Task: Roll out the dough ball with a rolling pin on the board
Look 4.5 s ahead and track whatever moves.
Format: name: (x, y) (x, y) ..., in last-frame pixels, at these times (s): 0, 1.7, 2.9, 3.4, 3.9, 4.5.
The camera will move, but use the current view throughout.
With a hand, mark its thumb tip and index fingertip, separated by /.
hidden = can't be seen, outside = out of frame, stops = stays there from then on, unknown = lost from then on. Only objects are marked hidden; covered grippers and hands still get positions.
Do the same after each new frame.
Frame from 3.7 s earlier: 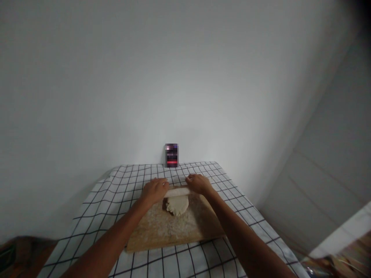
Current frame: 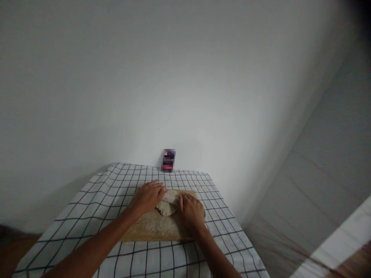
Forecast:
wooden rolling pin: (172, 199) (167, 199) (165, 190) (166, 190) (167, 193) (166, 207)
left hand: (164, 193)/(166, 189) (157, 198)/(162, 192) unknown
right hand: (181, 197)/(180, 201) (179, 192)/(181, 199) (175, 178)/(177, 182) (176, 180)/(178, 183) (178, 189)/(179, 194) (179, 206)/(177, 203)

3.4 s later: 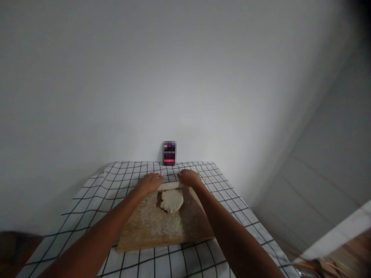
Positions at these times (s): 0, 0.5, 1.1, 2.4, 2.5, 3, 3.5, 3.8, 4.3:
wooden rolling pin: (170, 186) (172, 190) (171, 206) (175, 188) (178, 191) (180, 203) (199, 176) (212, 176) (211, 176)
pale dough: (172, 200) (172, 200) (172, 200) (172, 200) (172, 200) (172, 200) (174, 197) (182, 196) (179, 199)
right hand: (180, 174)/(182, 177) (183, 184)/(184, 189) (186, 205)/(183, 201) (187, 176)/(189, 182) (188, 180)/(189, 187) (184, 210)/(190, 203) (204, 189)/(204, 195) (211, 188)/(211, 196) (212, 188)/(213, 198)

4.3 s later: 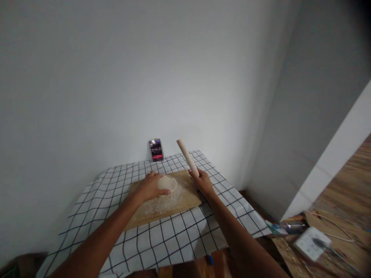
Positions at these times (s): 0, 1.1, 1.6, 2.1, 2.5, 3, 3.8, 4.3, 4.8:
pale dough: (166, 185) (163, 188) (158, 189) (154, 190) (158, 192) (157, 192) (152, 178) (164, 186) (160, 185)
left hand: (170, 193)/(165, 178) (159, 181)/(160, 181) unknown

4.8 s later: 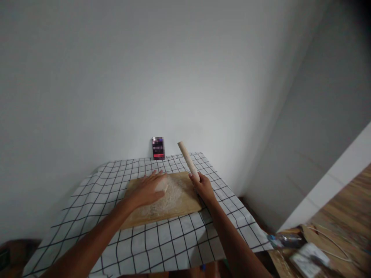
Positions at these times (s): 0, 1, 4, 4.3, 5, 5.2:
wooden rolling pin: (190, 164) (190, 164) (177, 162) (180, 162) (200, 159) (201, 158)
pale dough: (160, 185) (163, 190) (160, 195) stops
left hand: (165, 192)/(166, 176) (168, 186)/(173, 179) (152, 196)/(167, 186) (150, 191)/(164, 182) (174, 172)/(176, 167) (163, 165)/(164, 161)
right hand: (191, 174)/(194, 182) (190, 175)/(194, 182) (180, 180)/(176, 179) (180, 179)/(176, 178) (188, 167)/(188, 169) (190, 165)/(191, 170)

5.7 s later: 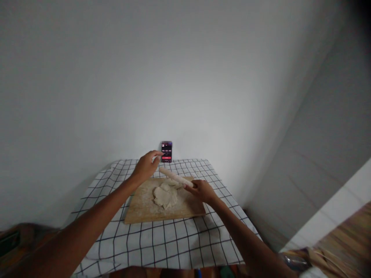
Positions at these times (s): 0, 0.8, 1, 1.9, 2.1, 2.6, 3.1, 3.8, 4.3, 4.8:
wooden rolling pin: (181, 181) (173, 185) (173, 186) (172, 188) (172, 183) (171, 182) (172, 188) (168, 204) (170, 185) (171, 187)
left hand: (160, 160)/(165, 157) (170, 175)/(166, 180) (169, 174)/(169, 176) (166, 182)/(166, 173) (165, 173)/(164, 170) (166, 168)/(166, 166) (165, 182)/(166, 177) (156, 207)/(162, 193) (165, 175)/(164, 171) (165, 178)/(165, 171)
right hand: (184, 186)/(193, 192) (178, 172)/(181, 176) (181, 174)/(182, 178) (179, 180)/(180, 177) (176, 165)/(179, 170) (180, 169)/(181, 175) (182, 181)/(182, 179) (178, 205)/(178, 200) (179, 171)/(181, 170) (181, 175)/(184, 178)

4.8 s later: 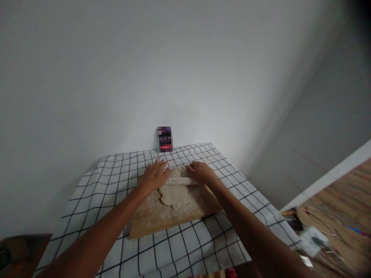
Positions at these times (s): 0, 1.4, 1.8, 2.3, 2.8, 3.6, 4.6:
wooden rolling pin: (177, 181) (175, 171) (174, 170) (176, 171) (174, 188) (177, 206) (178, 210)
left hand: (168, 172)/(167, 163) (172, 154)/(167, 167) (170, 151)/(165, 162) unknown
right hand: (187, 166)/(190, 168) (176, 153)/(185, 161) (178, 152)/(184, 160) (184, 157)/(187, 160) (191, 176)/(193, 183) (196, 186)/(196, 192) (196, 187)/(191, 190)

